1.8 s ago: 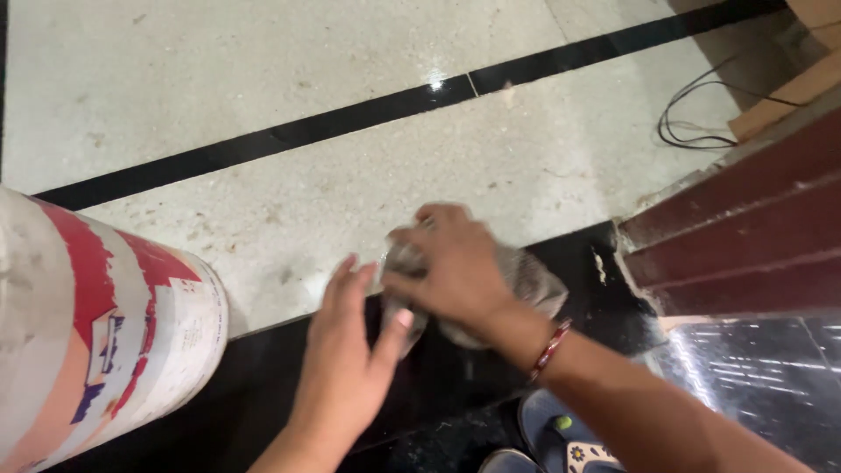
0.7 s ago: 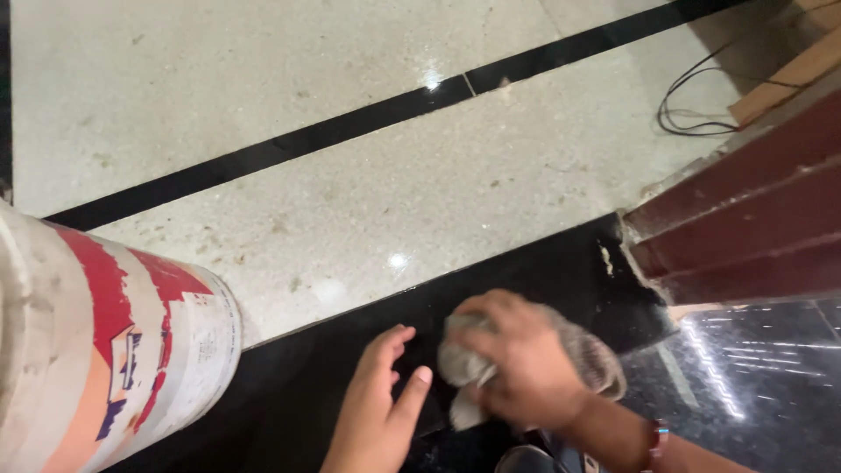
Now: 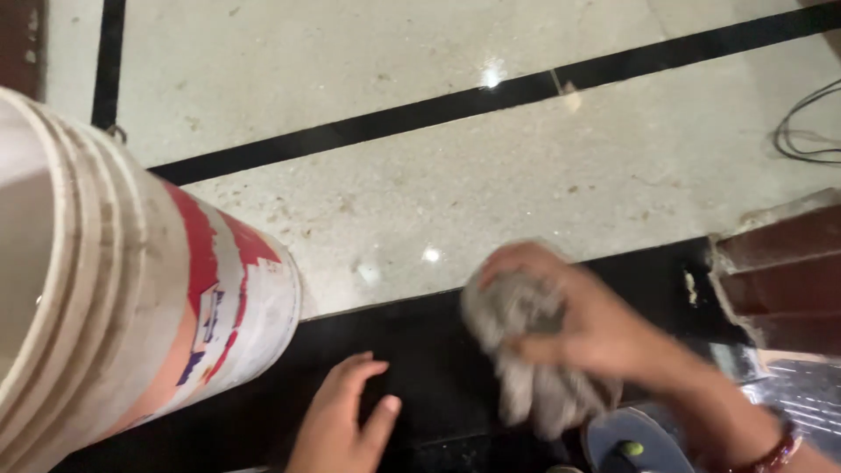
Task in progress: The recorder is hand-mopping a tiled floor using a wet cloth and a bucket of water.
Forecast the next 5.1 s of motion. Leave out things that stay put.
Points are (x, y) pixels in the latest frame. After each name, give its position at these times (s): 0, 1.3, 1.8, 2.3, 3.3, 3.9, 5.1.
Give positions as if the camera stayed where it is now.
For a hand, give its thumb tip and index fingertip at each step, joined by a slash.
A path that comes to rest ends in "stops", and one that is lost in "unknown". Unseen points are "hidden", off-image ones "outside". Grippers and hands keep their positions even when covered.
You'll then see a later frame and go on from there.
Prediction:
grey-brown mopping cloth: (532, 344) (408, 404) (636, 396) (589, 336) (752, 349) outside (607, 374)
left hand: (388, 397)/(377, 363) (375, 440)/(324, 391) (481, 429)/(468, 391) (480, 440)/(469, 393) outside/(556, 404) (502, 421)/(487, 358) (565, 398)/(554, 372)
right hand: (510, 365)/(479, 291) outside/(351, 453) (673, 416)/(628, 322) (554, 372)/(551, 269) (733, 383)/(767, 316) outside/(505, 460) (638, 472)/(605, 367)

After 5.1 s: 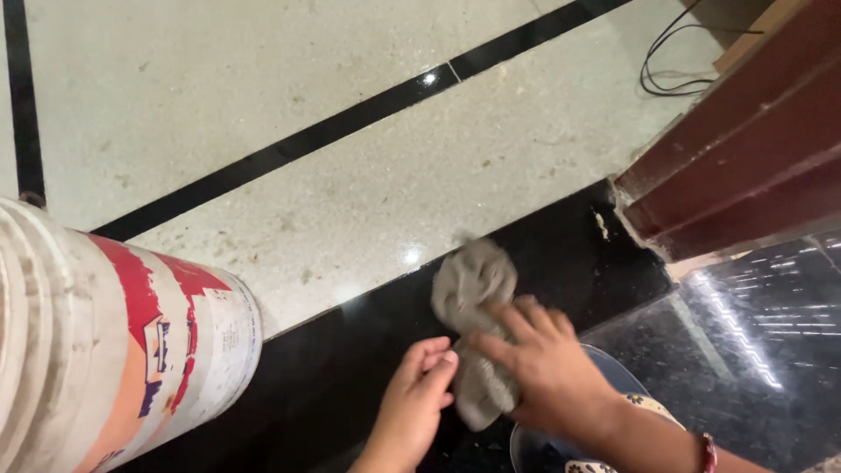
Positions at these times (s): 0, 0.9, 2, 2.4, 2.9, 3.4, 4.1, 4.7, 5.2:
grey-brown mopping cloth: (476, 328) (541, 262) (479, 295) (535, 300) (383, 443) (542, 284) (290, 316) (409, 289) (520, 340)
left hand: (452, 360)/(450, 342) (463, 367)/(465, 352) (445, 362)/(409, 317) (445, 376)/(425, 340) (351, 393)/(333, 357) (425, 417)/(389, 356) (322, 399)/(258, 346) (378, 419)/(328, 348) (429, 451)/(408, 384)
right hand: (519, 406)/(470, 322) (525, 314)/(503, 226) (490, 352)/(451, 292) (518, 356)/(521, 272) outside (534, 299)/(554, 238) (302, 378)/(264, 330) (412, 323)/(389, 267) (508, 385)/(513, 317)

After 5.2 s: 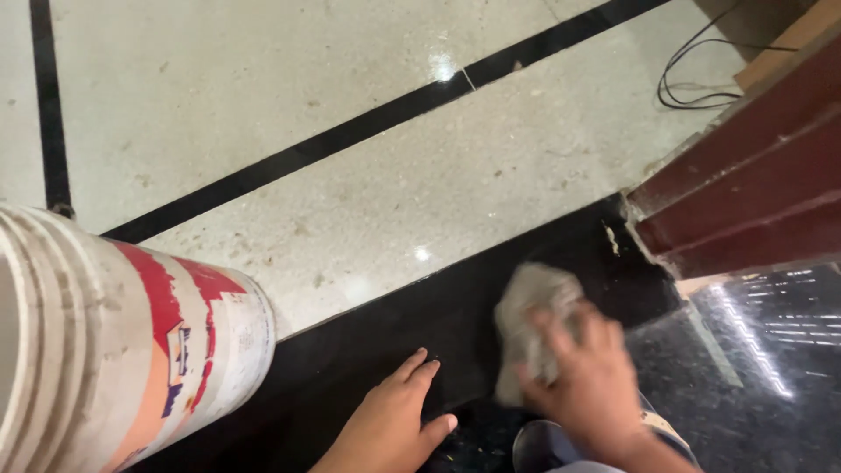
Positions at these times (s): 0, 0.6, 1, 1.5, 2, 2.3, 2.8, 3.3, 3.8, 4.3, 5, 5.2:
grey-brown mopping cloth: (539, 328) outside (361, 323) (323, 442) (505, 304) (518, 318) (276, 357) (153, 251) outside outside outside outside
left hand: (445, 426)/(425, 363) (289, 459)/(283, 392) (220, 467)/(230, 372) (218, 439)/(212, 351) outside/(293, 404) outside/(291, 412) (216, 471)/(225, 375) outside outside outside outside outside
right hand: (524, 370)/(533, 306) outside/(275, 414) (345, 359)/(337, 252) (258, 425)/(261, 371) (479, 300)/(516, 245) (490, 310)/(549, 269) (270, 396)/(275, 346) (131, 212)/(164, 208) outside outside outside outside

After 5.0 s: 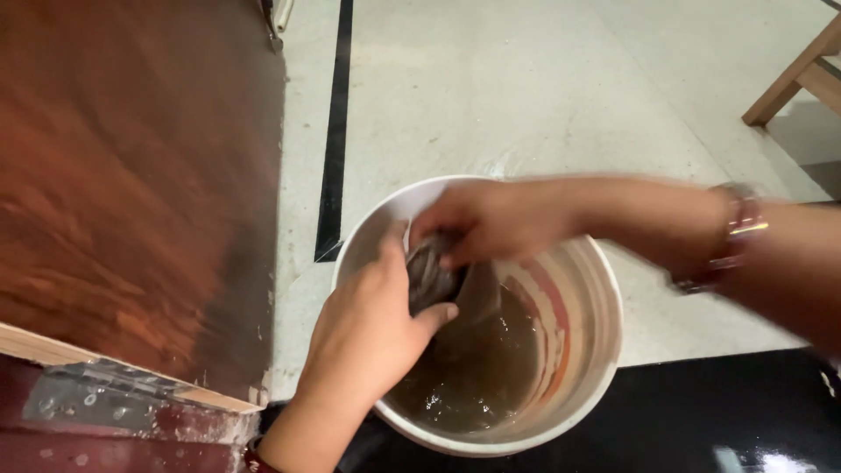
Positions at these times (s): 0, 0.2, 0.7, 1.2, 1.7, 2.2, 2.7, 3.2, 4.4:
grey-brown mopping cloth: (440, 279) (470, 208) (466, 330) (498, 203) (495, 216) (491, 229) (444, 336) (445, 326) (482, 200)
left hand: (448, 308)/(399, 221) (442, 282)/(422, 270) (455, 286)/(433, 285) (414, 305)/(417, 260) (413, 320)/(425, 290) (448, 306)/(429, 248) (401, 326)/(404, 320) (445, 360)/(404, 234) (442, 94)/(478, 62)
right hand: (446, 264)/(419, 259) (499, 144)/(466, 144) (455, 324)/(441, 296) (530, 26)/(510, 46) (458, 372)/(451, 370) (505, 201)/(469, 157) (465, 358)/(439, 331) (464, 317)/(441, 312) (503, 292)/(446, 273)

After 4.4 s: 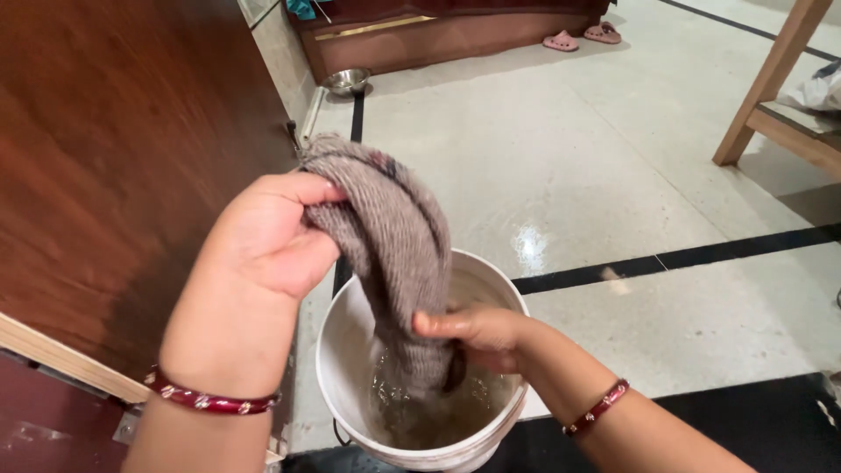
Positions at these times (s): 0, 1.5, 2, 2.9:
grey-brown mopping cloth: (394, 250) (385, 311) (413, 339) (469, 377)
left hand: (340, 181)/(364, 158) (357, 283)/(384, 276) (392, 309)/(380, 303) (475, 390)/(475, 386)
right hand: (420, 320)/(395, 315) (360, 351)/(389, 264) (420, 280)/(392, 301) (463, 345)/(420, 364)

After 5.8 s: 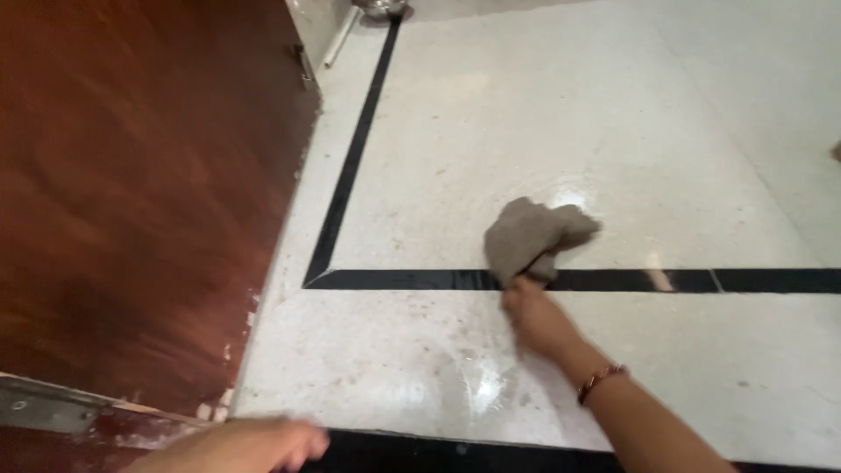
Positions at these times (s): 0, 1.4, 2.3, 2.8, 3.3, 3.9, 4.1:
grey-brown mopping cloth: (532, 239) (462, 284) (553, 197) (509, 144) (356, 241) (511, 154) (625, 167)
left hand: outside/(315, 454) (400, 131)/(400, 130) (522, 267)/(496, 221) (524, 314)/(500, 273) (547, 318)/(508, 271) (547, 293)/(521, 242) (555, 273)/(523, 230)
right hand: (513, 326)/(511, 311) (559, 184)/(559, 185) (518, 209)/(539, 176) (464, 157)/(484, 129) (356, 290)/(335, 261) (479, 148)/(499, 133) (609, 146)/(641, 138)

